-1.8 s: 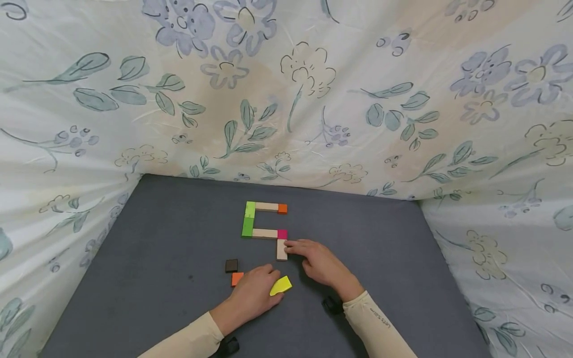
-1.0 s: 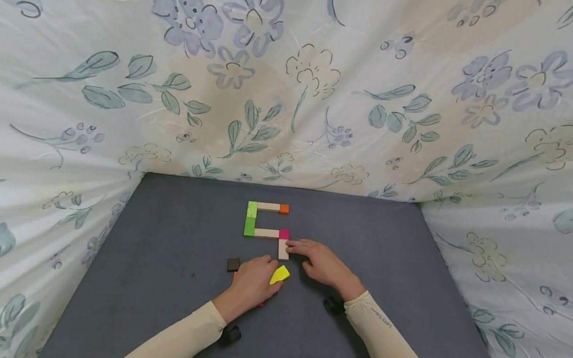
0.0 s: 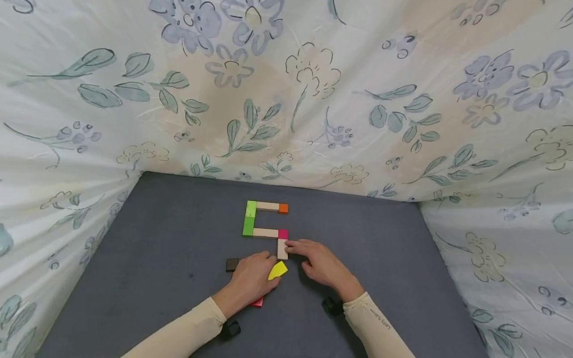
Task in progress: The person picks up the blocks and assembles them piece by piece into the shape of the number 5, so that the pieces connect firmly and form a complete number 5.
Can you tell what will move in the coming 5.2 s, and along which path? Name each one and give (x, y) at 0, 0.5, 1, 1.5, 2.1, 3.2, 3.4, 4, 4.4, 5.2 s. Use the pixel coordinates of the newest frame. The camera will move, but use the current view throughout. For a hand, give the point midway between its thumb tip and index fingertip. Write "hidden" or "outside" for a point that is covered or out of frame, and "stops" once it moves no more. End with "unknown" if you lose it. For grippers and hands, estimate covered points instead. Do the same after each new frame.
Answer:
red rectangular block: (255, 302) (255, 302) (255, 302) (255, 302) (255, 302) (253, 300) (253, 300) (258, 293) (259, 287) (258, 283)
left hand: (278, 275) (280, 274) (282, 273) (282, 273) (277, 274) (260, 306) (260, 303) (265, 295) (266, 290) (264, 286)
right hand: (295, 257) (296, 256) (296, 256) (296, 257) (295, 257) (289, 283) stops

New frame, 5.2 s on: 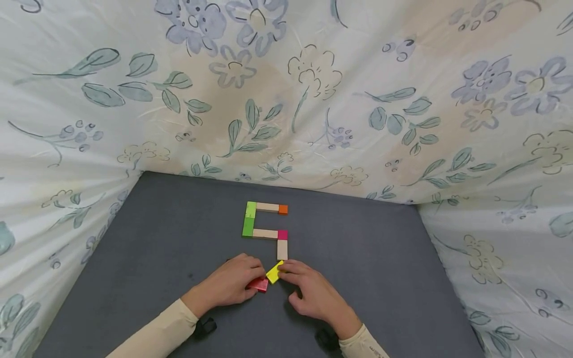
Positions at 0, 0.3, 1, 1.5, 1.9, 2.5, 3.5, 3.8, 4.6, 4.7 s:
left hand: (263, 287) (263, 286) (262, 287) (262, 287) (260, 286) (243, 281) stops
right hand: (287, 284) (286, 284) (284, 286) (283, 286) (282, 285) (277, 289) (270, 296) stops

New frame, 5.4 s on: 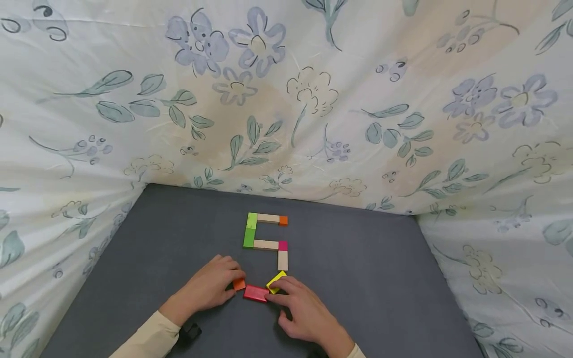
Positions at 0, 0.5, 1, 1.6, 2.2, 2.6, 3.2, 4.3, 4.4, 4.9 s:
dark brown square block: hidden hidden hidden hidden (227, 275) (226, 274) (227, 273) (235, 267) stops
left hand: (242, 288) (243, 289) (243, 289) (243, 286) (231, 277) (229, 276) (229, 276) (237, 270) (238, 270) (242, 267)
right hand: (273, 306) (274, 307) (273, 307) (273, 307) (273, 306) (273, 306) (270, 305) (244, 308) stops

